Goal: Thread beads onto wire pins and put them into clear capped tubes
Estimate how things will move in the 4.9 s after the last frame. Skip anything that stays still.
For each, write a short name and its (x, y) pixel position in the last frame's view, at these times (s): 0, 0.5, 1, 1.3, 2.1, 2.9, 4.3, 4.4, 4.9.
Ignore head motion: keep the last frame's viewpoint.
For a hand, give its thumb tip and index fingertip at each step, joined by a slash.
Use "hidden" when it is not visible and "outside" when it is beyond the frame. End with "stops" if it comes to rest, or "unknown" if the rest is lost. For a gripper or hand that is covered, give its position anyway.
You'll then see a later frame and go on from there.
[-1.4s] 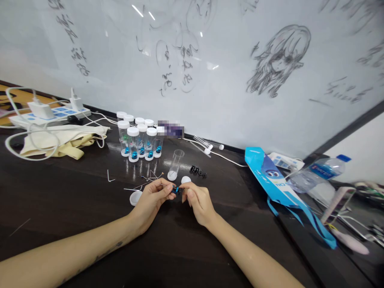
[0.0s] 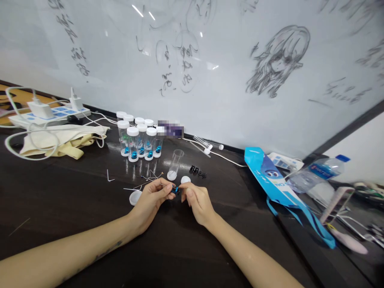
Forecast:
left hand: (175, 185)/(173, 189) (175, 186)/(173, 189) (174, 185)/(173, 189) (174, 186)/(173, 189) (174, 186)/(172, 189) (175, 186)/(173, 189) (176, 186)/(178, 187) (179, 189)/(179, 189) (180, 191)/(179, 192)
right hand: (187, 189)/(177, 192) (189, 188)/(178, 188) (190, 188)/(179, 194) (189, 188)/(178, 191) (189, 189)/(177, 190) (189, 189)/(177, 191) (179, 192)/(179, 197) (180, 192)/(179, 196) (181, 192)/(181, 204)

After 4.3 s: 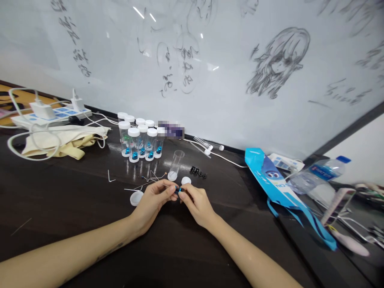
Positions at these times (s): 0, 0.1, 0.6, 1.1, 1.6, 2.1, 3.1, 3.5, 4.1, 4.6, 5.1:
wire pin with blue beads: (179, 190) (179, 189) (179, 190) (177, 193) (192, 163) (188, 149) (174, 171) (163, 182) (167, 181) (166, 188) (164, 193)
clear tube with white base: (176, 166) (176, 166) (176, 166) (176, 166) (176, 166) (174, 166) (172, 170) (171, 177) (169, 169) (172, 177) (175, 181)
white tube cap: (186, 181) (186, 181) (186, 181) (186, 181) (186, 181) (186, 181) (186, 181) (186, 181) (186, 181) (186, 173) (194, 163)
left hand: (177, 187)/(178, 188) (179, 190)/(180, 190) (180, 192)/(180, 192) (178, 187)/(186, 194) (166, 160)/(165, 156) (179, 169)/(179, 159) (175, 168)/(178, 161) (176, 173)/(180, 169) (171, 166)/(175, 156) (177, 174)/(180, 166) (181, 180)/(185, 172)
right hand: (180, 193)/(179, 197) (181, 193)/(180, 197) (182, 193)/(182, 205) (198, 175)/(189, 173) (213, 149)/(205, 152) (212, 144)/(203, 144) (201, 166)/(185, 166) (196, 179)/(177, 173) (190, 172)/(191, 170) (187, 178)/(187, 173) (193, 171)/(187, 159)

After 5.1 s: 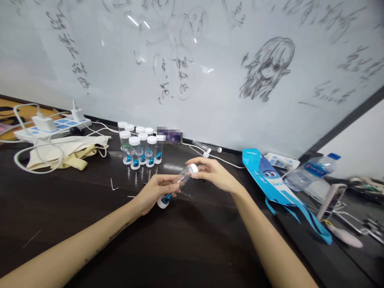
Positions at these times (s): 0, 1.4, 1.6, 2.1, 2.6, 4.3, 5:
wire pin with blue beads: (166, 198) (170, 206) (171, 206) (176, 197) (144, 163) hidden hidden
clear tube with white base: (176, 186) (177, 194) (177, 195) (177, 188) (143, 154) stops
white tube cap: (193, 169) (189, 176) (188, 177) (180, 171) (142, 138) (142, 143) (142, 143)
clear tube with white base: hidden hidden hidden hidden (199, 146) hidden (167, 164)
left hand: (181, 186)/(185, 177) (182, 193)/(186, 181) (182, 194)/(187, 182) (182, 186)/(178, 162) (148, 152)/(142, 138) (145, 161)/(148, 155) (148, 165)/(153, 161)
right hand: (192, 176)/(187, 165) (187, 182)/(179, 170) (187, 183)/(178, 171) (182, 182)/(177, 155) (204, 158)/(201, 150) unknown

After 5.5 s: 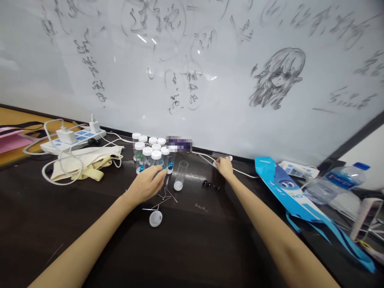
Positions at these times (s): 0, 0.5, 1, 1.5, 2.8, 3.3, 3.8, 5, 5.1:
white tube cap: (215, 164) (189, 189) (187, 192) stops
left hand: (163, 176)/(169, 172) (167, 177)/(167, 179) (154, 186)/(157, 193) (156, 196)/(157, 200) (205, 274)/(189, 258) stops
right hand: (215, 159)/(216, 156) (192, 189)/(190, 192) (175, 203)/(178, 202) (190, 197)/(191, 198) (310, 246)/(314, 242) (322, 256)/(316, 248) unknown

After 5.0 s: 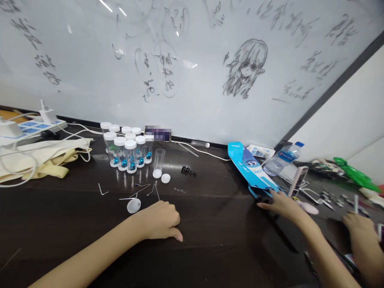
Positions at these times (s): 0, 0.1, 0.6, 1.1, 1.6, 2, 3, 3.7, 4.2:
black bead: (184, 170) (184, 170) (184, 168) (168, 202) (163, 213) (163, 213) (166, 213) (163, 213) (168, 215)
wire pin with small blue tip: hidden hidden hidden hidden (144, 183) (169, 192) (168, 209) (164, 217) (166, 220)
left hand: (182, 241)/(167, 231) (180, 241)/(166, 232) (141, 179)/(140, 186) unknown

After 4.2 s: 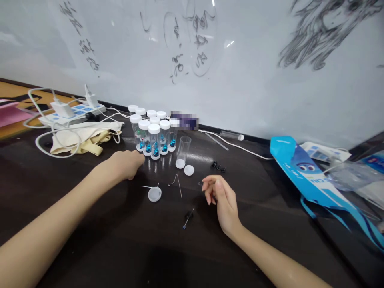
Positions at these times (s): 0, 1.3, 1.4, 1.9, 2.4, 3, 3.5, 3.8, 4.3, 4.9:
bent wire pin: hidden (201, 184) (201, 181) (197, 187) (194, 187) (191, 199) (188, 199) (188, 199) (187, 197) (189, 195)
shallow white lid holding tiny beads: (155, 194) (156, 192) (154, 194) (171, 194) (182, 201) stops
left hand: (131, 174)/(135, 172) (164, 198)/(163, 186) (157, 197)/(155, 188) (173, 195)/(175, 195) (186, 207)/(191, 197) (186, 208)/(188, 197) (185, 207)/(187, 196) stops
right hand: (216, 179)/(204, 182) (199, 188)/(199, 191) (199, 187)/(199, 186) (200, 184)/(197, 191) (201, 183)/(197, 182) (197, 195)/(192, 200) (198, 197)/(189, 201) (198, 197)/(190, 201) (198, 196)/(188, 200) (195, 192)/(191, 199)

